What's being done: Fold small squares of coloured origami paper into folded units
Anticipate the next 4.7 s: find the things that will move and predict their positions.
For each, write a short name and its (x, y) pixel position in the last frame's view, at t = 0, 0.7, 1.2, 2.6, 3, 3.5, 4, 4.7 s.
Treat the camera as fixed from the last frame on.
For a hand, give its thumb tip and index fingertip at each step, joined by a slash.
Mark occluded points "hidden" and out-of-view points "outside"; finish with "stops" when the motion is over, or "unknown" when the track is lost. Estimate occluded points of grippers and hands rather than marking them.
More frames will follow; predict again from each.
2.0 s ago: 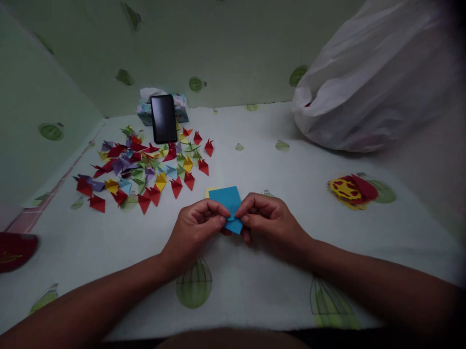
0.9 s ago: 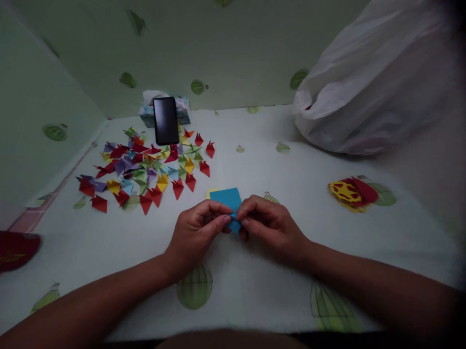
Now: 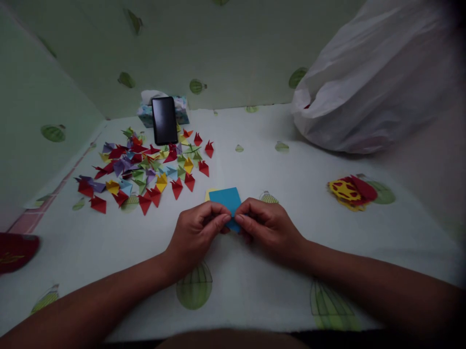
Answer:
right hand: (235, 218)/(239, 226) (241, 207)/(237, 219) (238, 215)/(238, 219) (235, 212)/(240, 222) (233, 217)/(238, 225) stops

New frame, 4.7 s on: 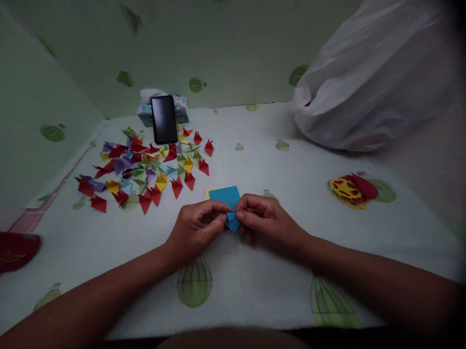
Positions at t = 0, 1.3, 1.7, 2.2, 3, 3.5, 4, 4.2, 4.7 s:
left hand: (226, 216)/(232, 216) (228, 218)/(230, 227) (230, 220)/(230, 225) (230, 220)/(231, 220) (232, 220)/(230, 218) (228, 212)/(225, 216) (228, 213)/(224, 217) (228, 213)/(225, 216) (229, 211)/(229, 218)
right hand: (234, 214)/(241, 219) (228, 222)/(236, 223) (232, 221)/(238, 224) (237, 220)/(239, 224) (239, 219)/(240, 222) (236, 212)/(241, 218) (237, 207)/(239, 218) (236, 211)/(241, 219) (237, 212)/(240, 219)

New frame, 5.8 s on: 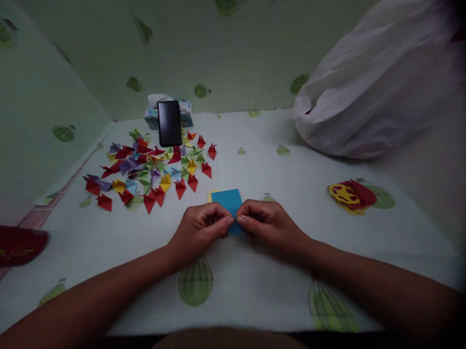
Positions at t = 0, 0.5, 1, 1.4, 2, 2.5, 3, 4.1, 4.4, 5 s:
small folded blue origami paper: (235, 225) (235, 214) (236, 209) (234, 210) (232, 212) (230, 212) (230, 211) (231, 209) (230, 211) (232, 213)
left hand: (235, 220)/(231, 227) (224, 207)/(228, 206) (232, 216)/(233, 218) (233, 215)/(227, 217) (230, 214)/(223, 216) (227, 213)/(220, 214) (226, 212)/(219, 215) (234, 216)/(224, 200) (233, 215)/(224, 200) (236, 215)/(229, 225)
right hand: (236, 219)/(242, 227) (238, 210)/(246, 219) (238, 208)/(245, 218) (236, 215)/(246, 221) (235, 216)/(243, 223) (235, 215)/(240, 222) (232, 217)/(240, 224) (235, 219)/(244, 222) (234, 221)/(244, 224) (235, 217)/(244, 222)

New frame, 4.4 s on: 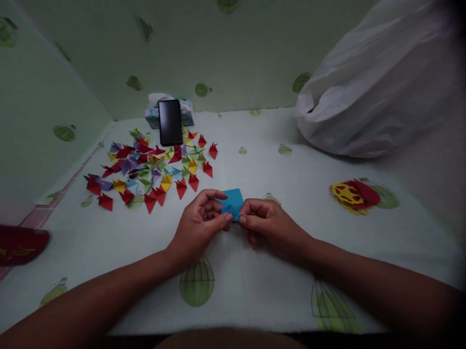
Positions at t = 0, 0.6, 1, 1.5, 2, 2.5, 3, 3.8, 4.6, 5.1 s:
small folded blue origami paper: (232, 210) (234, 213) (232, 211) (235, 212) (234, 215) (232, 220) (233, 222) (235, 224) (239, 221) (235, 215)
left hand: (235, 214)/(226, 199) (238, 214)/(231, 225) (239, 218)/(231, 222) (238, 215)/(233, 222) (238, 214)/(232, 219) (237, 212)/(231, 218) (237, 212)/(233, 221) (237, 219)/(234, 227) (242, 224)/(232, 231) (234, 214)/(228, 225)

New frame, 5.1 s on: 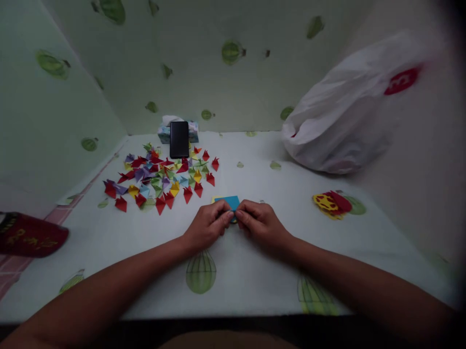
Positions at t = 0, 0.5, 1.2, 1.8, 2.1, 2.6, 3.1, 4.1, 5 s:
small folded blue origami paper: (234, 213) (234, 213) (228, 187) (228, 202) (228, 200) (222, 195) (221, 199) (223, 199) (222, 202)
left hand: (234, 212)/(229, 222) (237, 213)/(228, 220) (219, 182)/(214, 193) (233, 197)/(223, 201) (232, 200)/(221, 206) (223, 194)/(222, 205) (220, 197)/(220, 206) (221, 201)/(217, 200) (220, 202)/(222, 203)
right hand: (235, 213)/(243, 226) (234, 208)/(241, 223) (231, 182)/(237, 197) (229, 189)/(237, 202) (229, 187)/(236, 202) (225, 192)/(226, 201) (222, 199)/(223, 201) (223, 202)/(226, 204) (224, 203)/(227, 205)

